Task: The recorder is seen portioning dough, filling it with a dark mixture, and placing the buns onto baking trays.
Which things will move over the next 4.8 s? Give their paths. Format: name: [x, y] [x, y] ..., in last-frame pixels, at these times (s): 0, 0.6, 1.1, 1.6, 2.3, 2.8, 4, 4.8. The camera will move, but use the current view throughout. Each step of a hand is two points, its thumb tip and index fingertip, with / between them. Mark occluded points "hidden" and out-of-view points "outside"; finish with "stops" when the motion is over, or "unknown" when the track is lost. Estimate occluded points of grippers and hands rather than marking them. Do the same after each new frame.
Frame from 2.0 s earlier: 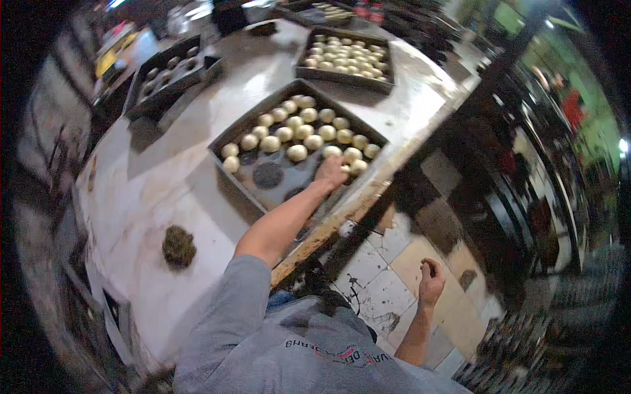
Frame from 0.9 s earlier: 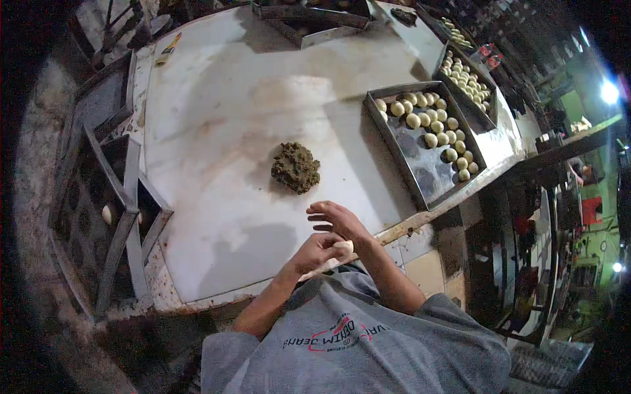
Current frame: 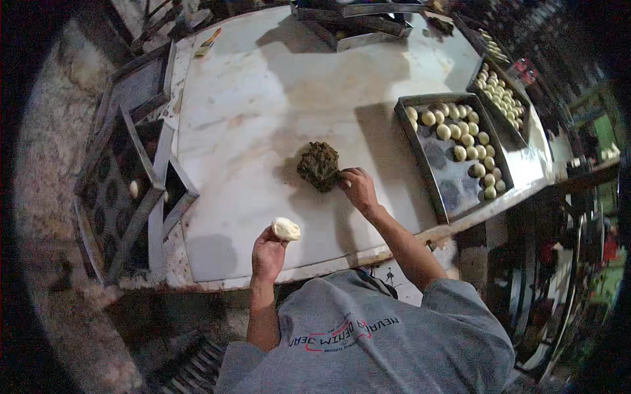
pale dough ball: [286, 230] [319, 219] [359, 216] [345, 221] [332, 234] [348, 215] hidden [124, 161]
left hand: [277, 242]/[281, 224] [304, 221]/[317, 209] [361, 220]/[356, 205] [344, 227]/[348, 209] [326, 235]/[337, 233] [342, 227]/[341, 213] [273, 230]/[275, 221] [225, 251]/[233, 244]
right hand: [342, 185]/[341, 174] [329, 227]/[326, 214] [369, 221]/[370, 211] [352, 217]/[356, 210] [331, 236]/[339, 228] [346, 212]/[352, 208] [363, 229]/[364, 219] [119, 148]/[121, 135]

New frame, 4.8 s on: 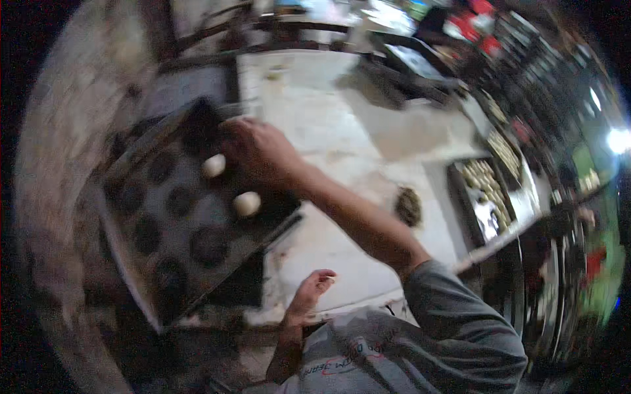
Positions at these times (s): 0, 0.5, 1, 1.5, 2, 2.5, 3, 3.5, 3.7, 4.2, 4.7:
pale dough ball: [484, 198] [484, 198] [473, 191] [396, 258] [377, 281] [391, 260] [365, 256] [352, 259] [363, 259] [408, 258] [398, 257]
left hand: [330, 281]/[333, 275] [438, 218]/[436, 215] [476, 197]/[474, 194] [398, 259]/[388, 247] [378, 284]/[374, 273] [393, 262]/[387, 251] [365, 255]/[364, 246] [353, 259]/[350, 249] [365, 260]/[362, 249] [409, 260]/[406, 254] [390, 262]/[391, 255]
right hand: [230, 146]/[231, 131] [453, 274]/[451, 272] [490, 280]/[487, 278] [436, 258]/[435, 246] [432, 262]/[431, 251] [433, 228]/[431, 221] [434, 245]/[434, 238] [413, 257]/[408, 244] [431, 220]/[426, 210] [424, 250]/[415, 243] [415, 219]/[415, 211]

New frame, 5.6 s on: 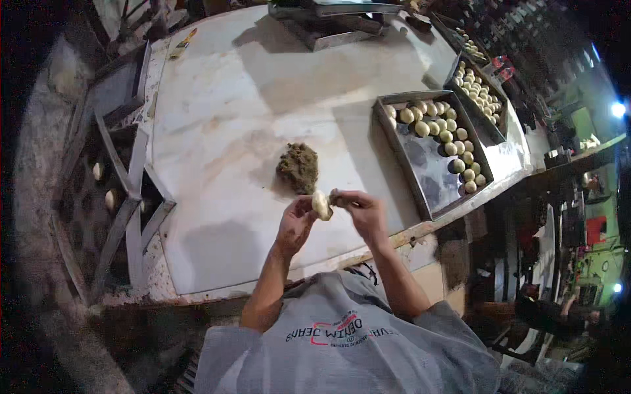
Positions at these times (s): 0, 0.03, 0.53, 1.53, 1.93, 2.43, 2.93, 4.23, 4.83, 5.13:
pale dough ball: [320, 205] [328, 206] [350, 208] [264, 245] [299, 233] hidden hidden [293, 242] [93, 238] [93, 238]
pale dough ball: [392, 122] [392, 122] [392, 122] [392, 122] [392, 122] [392, 122] [392, 122] [247, 268] [192, 290] [215, 269]
left hand: [311, 210]/[313, 198] [320, 210]/[321, 197] [348, 208]/[345, 197] [258, 248]/[264, 231] [307, 242]/[288, 219] [291, 236]/[289, 228] [300, 215]/[300, 213] [235, 270]/[243, 252] [199, 292]/[194, 274] [217, 265]/[223, 253]
right hand: [342, 200]/[340, 192] [344, 201]/[343, 194] [374, 226]/[378, 199] [259, 248]/[261, 238] [311, 219]/[313, 213] [350, 187]/[358, 176] [357, 195]/[359, 189] [299, 242]/[283, 229] [98, 228]/[86, 219] [206, 212]/[211, 195]

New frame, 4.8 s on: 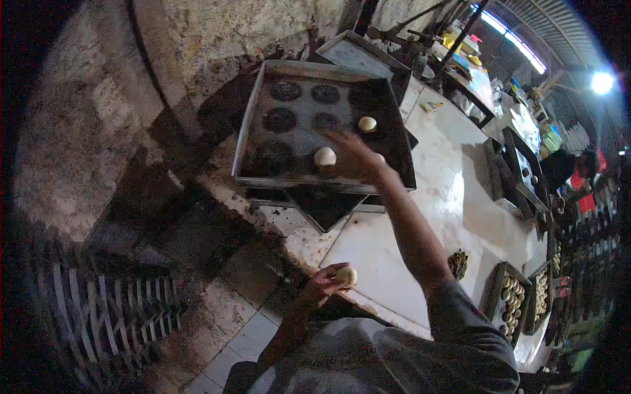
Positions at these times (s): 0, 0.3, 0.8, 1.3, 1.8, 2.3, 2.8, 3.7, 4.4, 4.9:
pale dough ball: [346, 277] [394, 282] [440, 338] [413, 291] [424, 274] [436, 296] [453, 341] [436, 334] [440, 311] hidden
left hand: [346, 283]/[346, 265] [390, 279]/[397, 275] [437, 332]/[436, 335] [411, 291]/[408, 286] [416, 277]/[420, 268] [428, 296]/[434, 290] [451, 344]/[454, 339] [437, 335]/[440, 328] [444, 321]/[442, 301] [484, 309]/[483, 307]
right hand: [335, 157]/[332, 136] [439, 250]/[438, 241] [453, 281]/[452, 276] [451, 257]/[448, 252] [465, 274]/[461, 269] [437, 309]/[439, 302] [447, 351]/[453, 346] [437, 340]/[440, 338] [445, 314]/[443, 310] [460, 301]/[466, 297]

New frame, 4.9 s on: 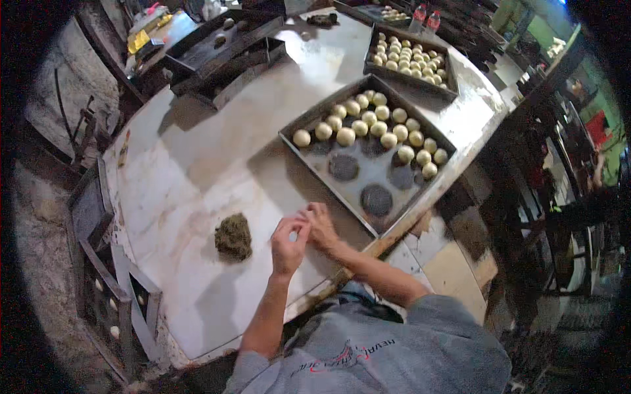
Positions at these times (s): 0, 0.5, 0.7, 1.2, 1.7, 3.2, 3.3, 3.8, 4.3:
pale dough ball: hidden hidden hidden [166, 314] [98, 318] stops
pale dough ball: [345, 137] [325, 138] [337, 166] [215, 327] [202, 350] [231, 285] [233, 285] [222, 306] [271, 311]
left hand: [305, 225]/[301, 224] [334, 141]/[327, 132] [324, 169]/[324, 159] [219, 331]/[215, 316] [205, 351]/[195, 337] [231, 292]/[229, 281] [231, 290]/[231, 281] [221, 309]/[226, 296] [261, 312]/[271, 299]
right hand: [294, 231]/[295, 218] [298, 231]/[291, 228] [302, 245]/[293, 234] [169, 323]/[162, 311] [97, 313]/[88, 306] [254, 242]/[251, 210] [249, 254]/[255, 222] [233, 328]/[228, 301] [280, 305]/[283, 298]

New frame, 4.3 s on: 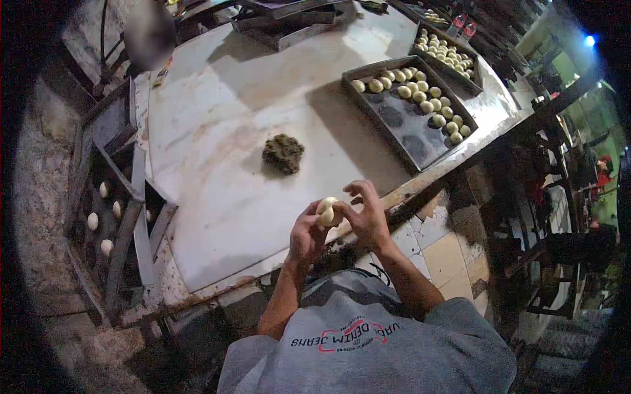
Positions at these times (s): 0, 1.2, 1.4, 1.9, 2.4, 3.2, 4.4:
pale dough ball: [329, 212] [341, 170] [354, 161] hidden hidden [77, 225] [97, 280]
pale dough ball: [358, 87] [358, 87] [358, 87] [353, 84] [344, 102] [206, 291] [303, 206]
left hand: [317, 213]/[329, 202] [337, 189]/[323, 173] [329, 169]/[320, 162] [360, 96]/[360, 87] [334, 100]/[338, 94] [207, 296]/[208, 279] [309, 211]/[310, 204]
right hand: [339, 208]/[344, 200] [344, 171]/[347, 168] [349, 163]/[360, 151] [344, 182]/[339, 172] [347, 183]/[346, 171] [87, 220]/[81, 204] [312, 173]/[305, 171]

